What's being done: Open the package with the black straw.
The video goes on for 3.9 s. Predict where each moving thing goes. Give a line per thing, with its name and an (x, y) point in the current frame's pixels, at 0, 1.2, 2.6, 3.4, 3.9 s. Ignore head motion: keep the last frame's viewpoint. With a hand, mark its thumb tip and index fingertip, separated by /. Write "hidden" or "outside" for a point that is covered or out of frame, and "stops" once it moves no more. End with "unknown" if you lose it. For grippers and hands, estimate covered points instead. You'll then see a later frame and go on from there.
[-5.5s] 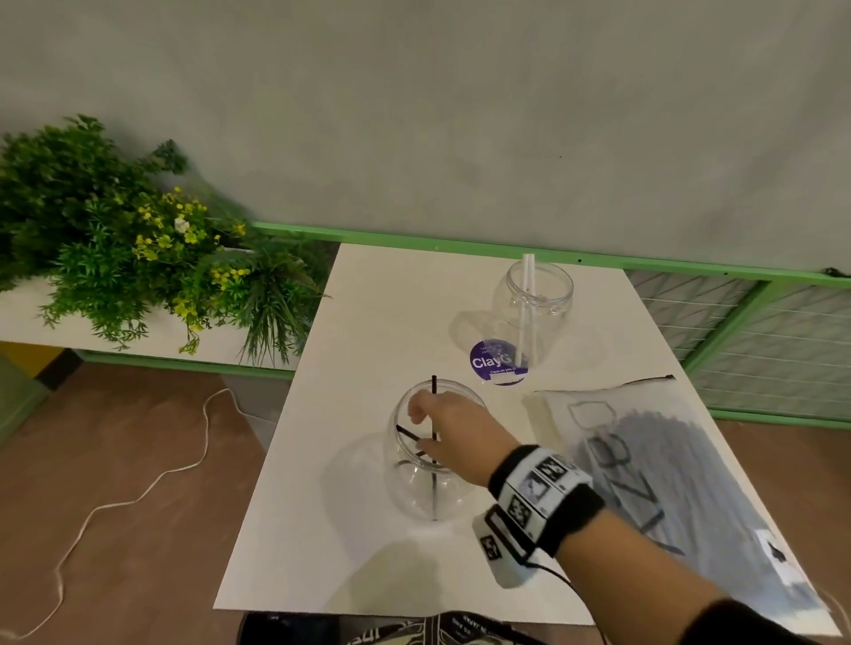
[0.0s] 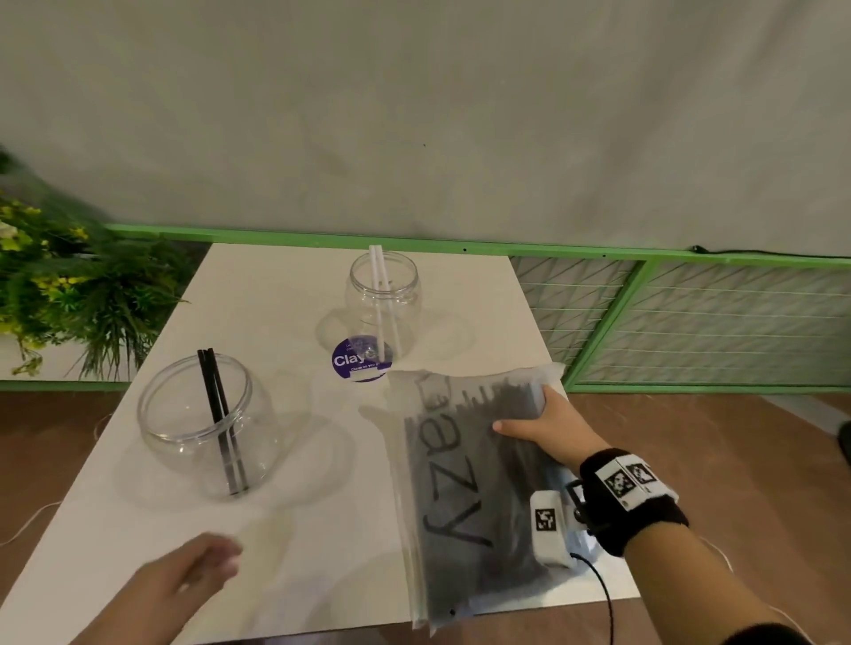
frosted Dazy zip bag: hidden (230, 478) (242, 452) (275, 453) (293, 462)
large bundle of black straws: hidden (248, 510) (324, 481) (281, 488) (306, 484)

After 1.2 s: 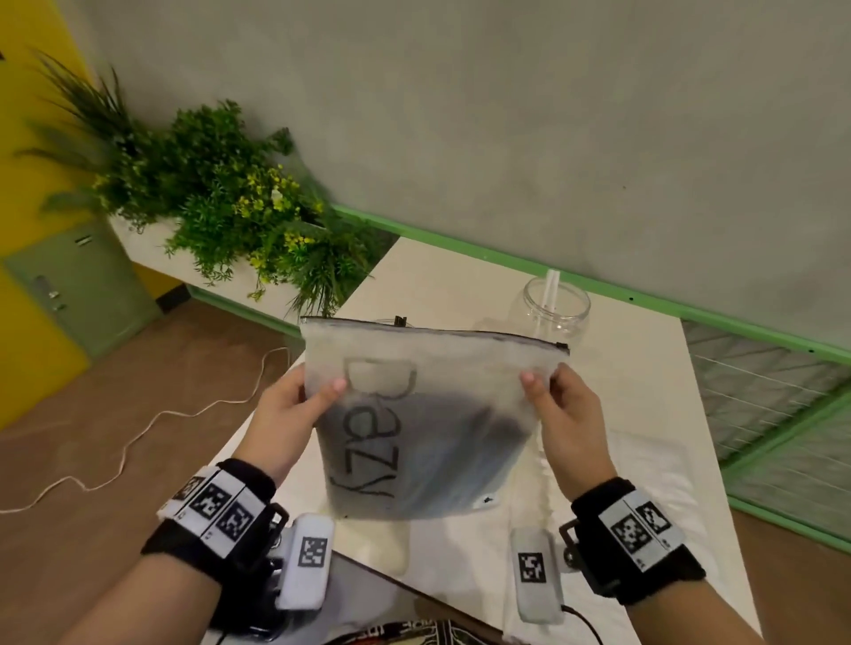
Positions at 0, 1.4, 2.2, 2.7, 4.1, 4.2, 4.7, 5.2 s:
frosted Dazy zip bag: (425, 419) (442, 402) (465, 413) (478, 426) (446, 410) (444, 410) (450, 428) (441, 441)
large bundle of black straws: (432, 450) (499, 453) (462, 444) (484, 449) (450, 433) (448, 439) (430, 381) (434, 388)
left hand: (348, 376)/(346, 366) (583, 360)/(567, 357) (353, 314)/(356, 299) (499, 348)/(501, 331) (421, 317)/(402, 327) (418, 323)/(402, 327) (425, 374)/(418, 297) (414, 364)/(422, 291)
right hand: (523, 369)/(537, 400) (570, 362)/(569, 363) (611, 333)/(612, 340) (603, 336)/(600, 343) (498, 341)/(497, 336) (482, 353)/(488, 350) (538, 382)/(493, 368) (503, 437)/(470, 417)

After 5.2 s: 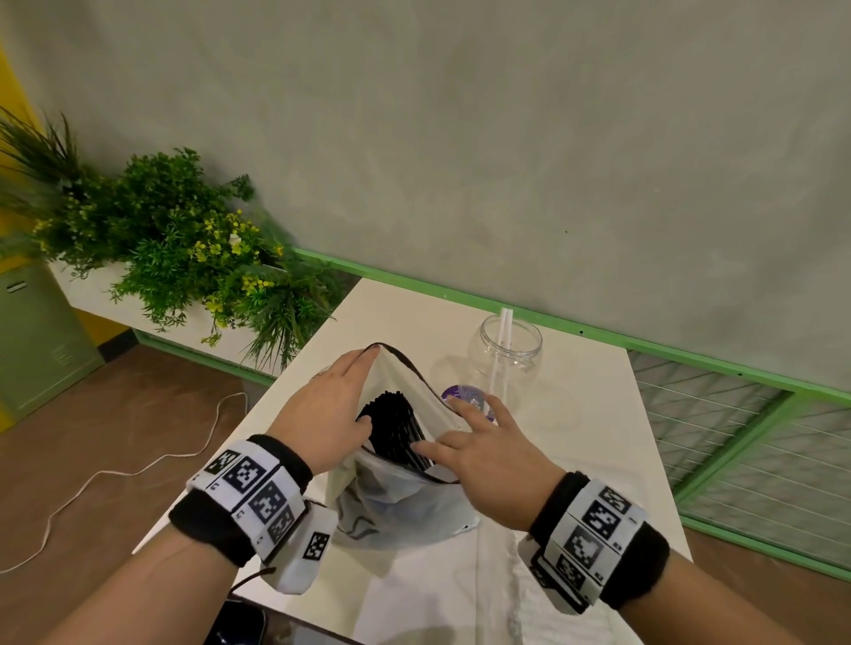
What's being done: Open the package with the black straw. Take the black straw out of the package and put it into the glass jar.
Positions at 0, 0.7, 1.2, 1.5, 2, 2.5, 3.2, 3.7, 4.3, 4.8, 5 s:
frosted Dazy zip bag: (402, 485) (403, 496) (402, 502) (403, 505) (413, 551) (414, 555) (418, 559) (415, 591) (416, 546) (422, 553) (424, 543)
large bundle of black straws: (394, 431) (400, 451) (402, 449) (405, 451) (423, 484) (420, 482) (414, 491) (430, 504) (429, 484) (434, 469) (427, 469)
left hand: (373, 408)/(379, 335) (353, 418)/(381, 370) (375, 403)/(367, 413) (357, 401)/(369, 396) (406, 439)/(421, 406) (399, 426)/(420, 396) (398, 440)/(414, 412) (432, 567)/(415, 433) (383, 456)/(398, 443) (455, 509)/(413, 406) (416, 517)/(402, 409)
right hand: (463, 477)/(430, 459) (436, 473)/(464, 488) (475, 480)/(448, 437) (499, 501)/(450, 463) (472, 488)/(437, 444) (432, 519)/(449, 430) (413, 523)/(428, 454) (435, 470)/(449, 463) (453, 438)/(467, 439) (446, 446)/(457, 450) (448, 447)/(449, 451)

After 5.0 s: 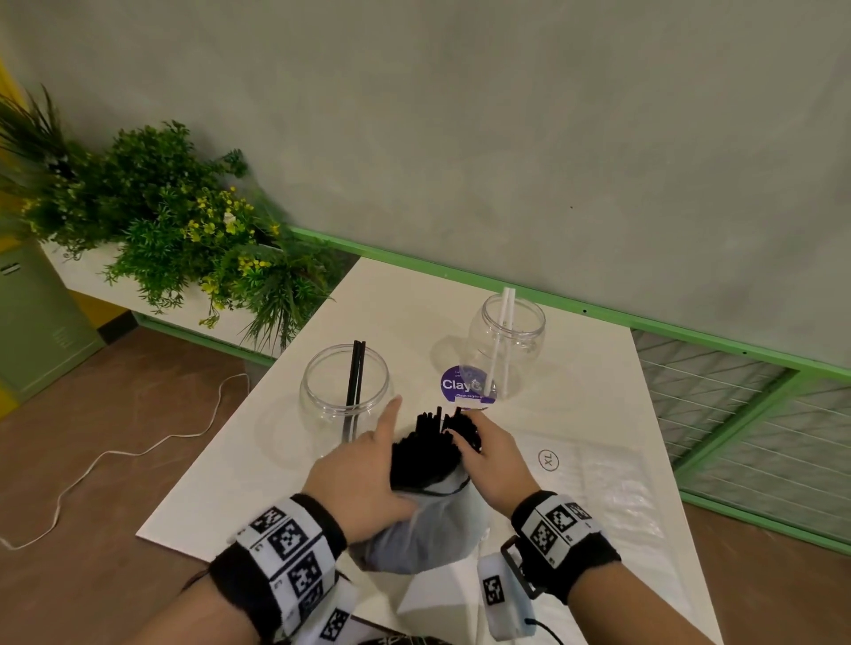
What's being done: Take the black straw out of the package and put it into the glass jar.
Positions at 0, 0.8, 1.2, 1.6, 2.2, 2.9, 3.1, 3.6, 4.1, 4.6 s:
frosted Dazy zip bag: (425, 525) (410, 502) (405, 501) (393, 496) (384, 489) (381, 500) (385, 509) (388, 510) (386, 516) (411, 496)
large bundle of black straws: (428, 452) (417, 431) (417, 433) (423, 421) (414, 421) (412, 429) (412, 432) (416, 428) stops
left hand: (417, 501)/(402, 392) (401, 470)/(386, 416) (382, 460)/(380, 438) (370, 453)/(398, 431) (360, 456)/(358, 455) (331, 479)/(351, 474) (367, 482)/(362, 492) (362, 478)/(392, 439) (364, 483)/(354, 435) (372, 488)/(360, 458)
right hand: (449, 430)/(451, 433) (410, 444)/(436, 434) (424, 455)/(439, 437) (399, 500)/(412, 450) (395, 498)/(414, 467) (405, 495)/(409, 481) (407, 495)/(404, 490) (406, 470)/(396, 452) (404, 493)/(388, 461) (429, 441)/(439, 434)

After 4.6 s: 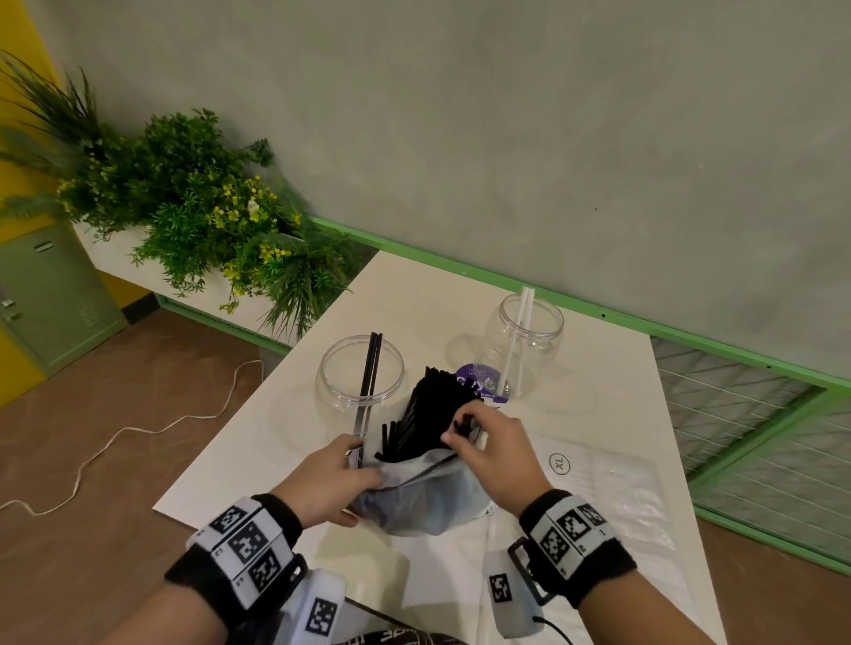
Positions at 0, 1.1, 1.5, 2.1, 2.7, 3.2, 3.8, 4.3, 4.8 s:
frosted Dazy zip bag: (422, 489) (425, 488) (421, 496) (415, 493) (421, 496) (418, 493) (437, 488) stops
large bundle of black straws: (428, 419) (441, 416) (449, 423) (442, 422) (444, 420) (443, 419) (448, 424) (456, 418) (445, 413)
left hand: (384, 479)/(373, 449) (391, 478)/(381, 430) (398, 485)/(395, 434) (388, 474)/(393, 424) (394, 476)/(405, 392) (385, 470)/(418, 434) (394, 460)/(415, 435) (396, 460)/(414, 433) (393, 464)/(416, 405)
right hand: (442, 435)/(452, 430) (476, 441)/(475, 426) (452, 496)/(454, 485) (443, 500)/(448, 496) (440, 480)/(432, 432) (429, 474)/(433, 454) (480, 420)/(471, 381) (465, 430)/(486, 380) (436, 423)/(466, 365)

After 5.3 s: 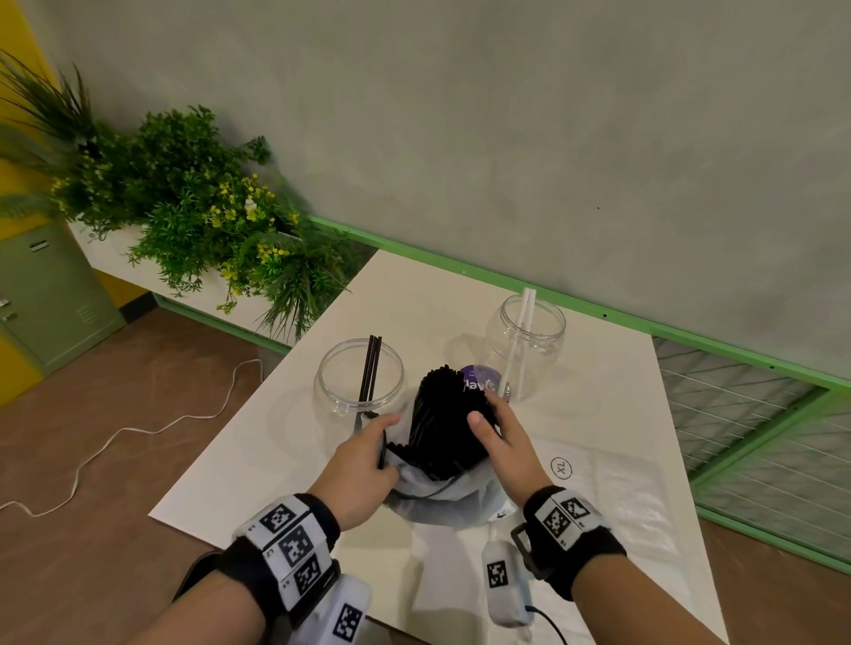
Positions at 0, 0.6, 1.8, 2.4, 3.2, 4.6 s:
frosted Dazy zip bag: (443, 495) (442, 492) (449, 497) (451, 497) (440, 491) (421, 488)
large bundle of black straws: (445, 423) (451, 422) (463, 425) (454, 423) (443, 415) (452, 411)
left hand: (389, 467)/(401, 411) (397, 468)/(407, 410) (413, 458)/(417, 422) (407, 453)/(414, 417) (409, 451)/(412, 413) (417, 464)/(422, 409)
right hand: (465, 414)/(474, 390) (478, 442)/(498, 410) (485, 439)/(498, 415) (487, 423)/(485, 429) (439, 416)/(425, 402) (428, 469)/(445, 430)

